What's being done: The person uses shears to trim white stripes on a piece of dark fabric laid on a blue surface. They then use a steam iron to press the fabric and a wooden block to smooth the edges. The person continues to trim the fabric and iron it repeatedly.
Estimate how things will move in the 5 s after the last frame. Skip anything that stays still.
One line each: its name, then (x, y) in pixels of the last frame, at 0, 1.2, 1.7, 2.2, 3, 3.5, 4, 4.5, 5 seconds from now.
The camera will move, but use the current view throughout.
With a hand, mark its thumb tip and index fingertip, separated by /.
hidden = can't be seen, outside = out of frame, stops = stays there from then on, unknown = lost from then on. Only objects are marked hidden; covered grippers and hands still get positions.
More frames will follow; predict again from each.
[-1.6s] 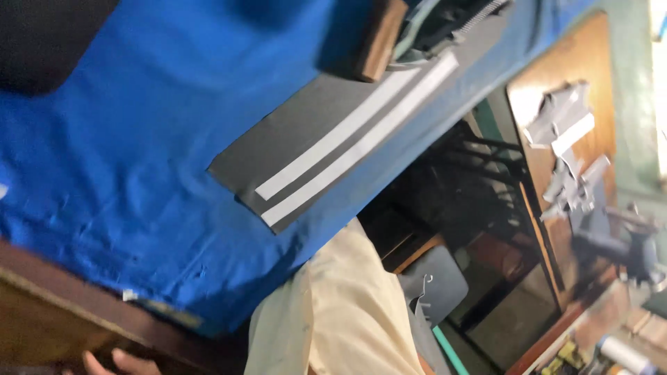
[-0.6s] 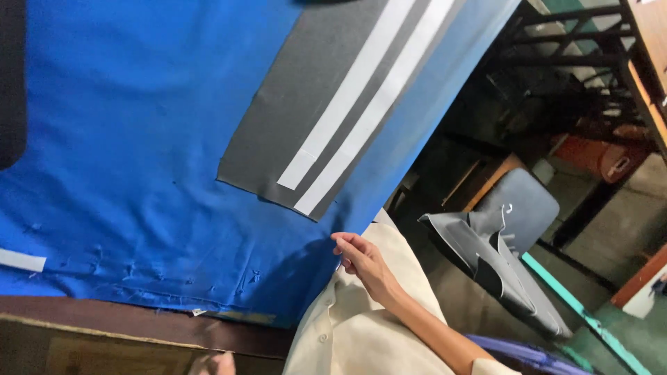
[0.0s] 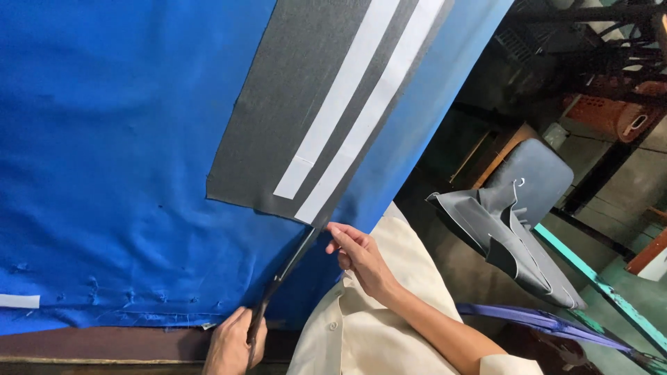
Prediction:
large metal shears: (277, 280) (284, 275) (283, 276) (293, 266) (302, 255) (308, 247) (310, 243) (323, 252) (364, 182)
left hand: (262, 319)/(254, 330) (270, 312)/(265, 323) (270, 310)/(263, 323) (280, 302)/(276, 314) (287, 292)/(286, 302) (295, 284)/(292, 298) (301, 281)/(297, 294) (301, 279)/(300, 289) (366, 228)/(358, 239)
right hand: (335, 229)/(322, 229) (330, 229)/(323, 233) (330, 229)/(323, 233) (329, 231)/(323, 235) (328, 228)/(323, 235) (329, 228)/(324, 235) (330, 227)/(324, 234) (349, 251)/(341, 179) (480, 77)/(459, 73)

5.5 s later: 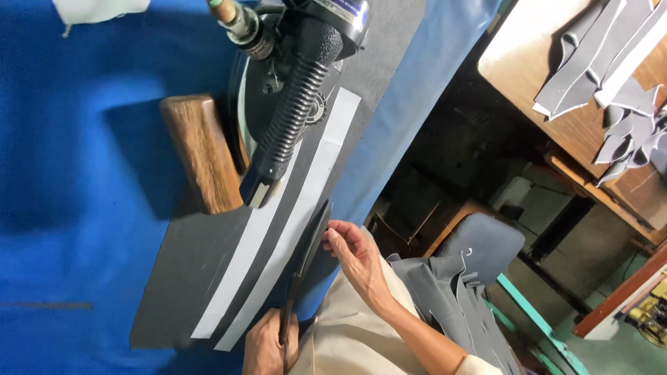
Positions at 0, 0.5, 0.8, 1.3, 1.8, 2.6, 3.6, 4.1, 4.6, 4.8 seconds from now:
large metal shears: (297, 278) (299, 302) (297, 279) (296, 276) (294, 274) (293, 282) (301, 265) (302, 261) (304, 253) (308, 245)
left hand: (293, 318)/(288, 329) (294, 348)/(295, 355) (293, 314)/(289, 325) (291, 310)/(287, 325) (281, 307)/(284, 327) (294, 319)/(291, 325) (297, 298)/(294, 308) (299, 296)/(294, 309) (301, 287)/(296, 301) (305, 282)/(303, 288)
right hand: (333, 234)/(326, 226) (339, 219)/(334, 212) (338, 223)/(331, 215) (337, 219)/(331, 214) (338, 217)/(330, 212) (333, 199)/(330, 202) (337, 200)/(331, 202) stops

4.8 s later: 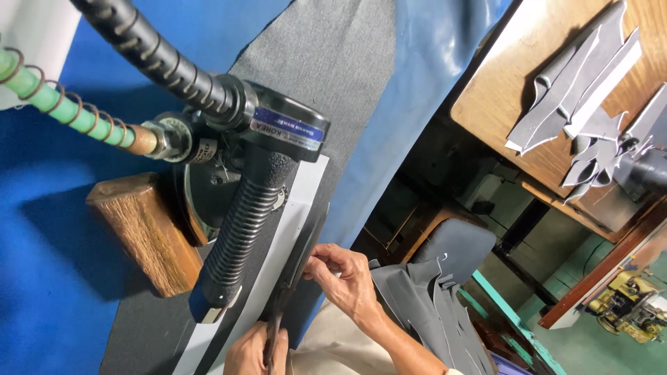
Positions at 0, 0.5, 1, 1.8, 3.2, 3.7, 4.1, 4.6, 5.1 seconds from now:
large metal shears: (283, 289) (288, 278) (292, 272) (300, 261) (294, 261) (210, 331) outside outside outside
steam iron with black handle: (245, 190) (245, 190) (245, 190) (245, 190) (245, 190) (245, 190) (245, 190) (245, 190) (227, 202)
wooden block: (146, 234) (146, 234) (146, 234) (146, 234) (146, 234) (146, 234) (146, 234) (146, 234) (153, 254)
long thin dark fabric offcut: hidden (314, 242) (320, 229) (328, 214) (384, 140) stops
left hand: (282, 331)/(280, 336) (286, 322)/(283, 335) (284, 313)/(279, 337) (297, 300)/(292, 316) (292, 306)/(285, 318) unknown
right hand: (312, 259)/(301, 265) (310, 258)/(303, 263) (312, 258)/(305, 265) (313, 257)/(310, 263) (350, 238)/(346, 241) (366, 253)/(376, 219) outside (258, 332)/(208, 327) (257, 274)/(231, 241)

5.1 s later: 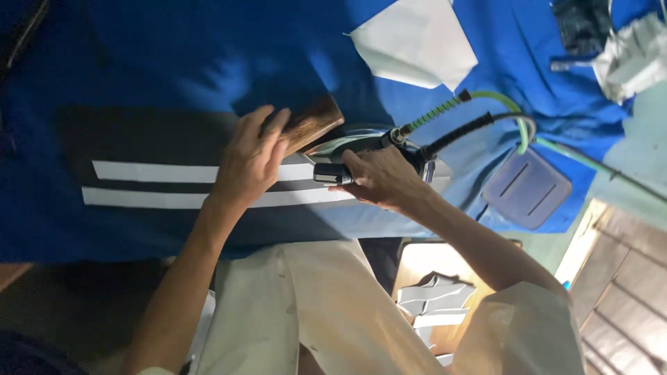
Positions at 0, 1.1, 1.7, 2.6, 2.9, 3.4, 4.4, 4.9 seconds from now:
steam iron with black handle: (370, 158) (531, 211) (543, 206) stops
wooden block: (302, 127) hidden (159, 39) stops
large white interfacing piece: (415, 44) (415, 44) (408, 48) outside stops
small white interfacing tab: hidden outside outside outside outside outside (370, 162) (371, 160)
left hand: (285, 137)/(287, 111) (355, 180)/(379, 170) (395, 64)/(380, 39) (325, 61)/(332, 56) (359, 42)/(365, 34) (367, 83)/(370, 79) (365, 164)/(365, 157) (375, 179)/(379, 167)
right hand: (335, 187)/(351, 167) (543, 193)/(539, 217) (544, 158)/(549, 159) outside outside outside (389, 186)/(397, 170) (378, 187)/(384, 168)

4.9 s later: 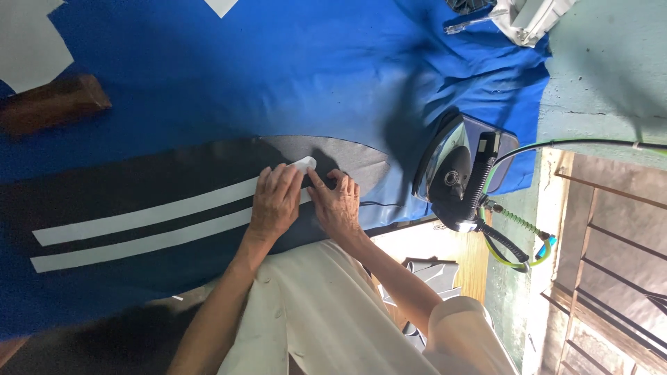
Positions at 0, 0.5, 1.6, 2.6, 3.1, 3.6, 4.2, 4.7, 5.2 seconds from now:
steam iron with black handle: (459, 175) (459, 175) (360, 195) (345, 185) (343, 182) (343, 178) (320, 168) (286, 158) (291, 164)
left hand: (301, 183)/(301, 171) (299, 192)/(305, 173) (298, 193)/(303, 175) (272, 186)/(285, 172) (274, 189)/(285, 178) (276, 188)/(287, 179) (273, 189)/(285, 180) (254, 192)/(267, 181) (263, 208)/(271, 198)
right hand: (311, 190)/(310, 170) (497, 157)/(507, 149) (352, 208)/(369, 194) (340, 199)/(349, 189) (341, 196)/(347, 187) (340, 196)/(348, 184) (317, 178)/(328, 168) (279, 168)/(290, 153) (292, 175)/(298, 158)

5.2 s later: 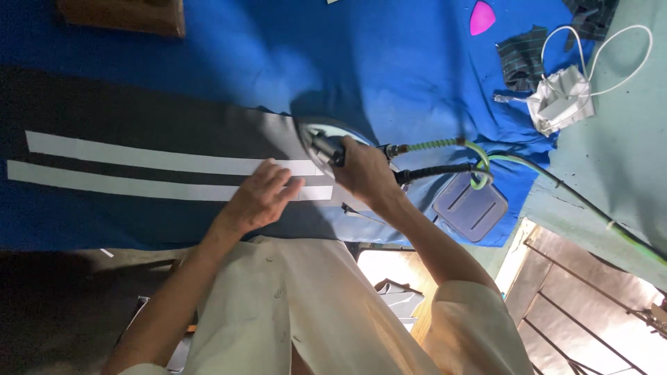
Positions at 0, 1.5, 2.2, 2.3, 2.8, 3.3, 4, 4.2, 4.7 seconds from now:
steam iron with black handle: (342, 156) (361, 208) (360, 194) (361, 193) (362, 195) (346, 193) (319, 164) stops
wooden block: (123, 16) (123, 16) (123, 16) (123, 16) (127, 5) (189, 128) (182, 135) (182, 135) (188, 128)
large white interfacing piece: outside outside hidden hidden hidden (160, 31) outside outside hidden
left hand: (291, 188)/(303, 181) (316, 160)/(318, 153) (223, 89)/(219, 69) (182, 74)/(168, 21) (157, 39)/outside (223, 139)/(209, 109) outside outside (223, 143)/(214, 108)
right hand: (333, 167)/(343, 153) (351, 221)/(358, 212) (357, 210)/(358, 202) (360, 212)/(358, 201) (361, 213)/(356, 199) (340, 207)/(345, 200) (308, 184)/(313, 174) (308, 180)/(315, 177) (308, 189)/(313, 179)

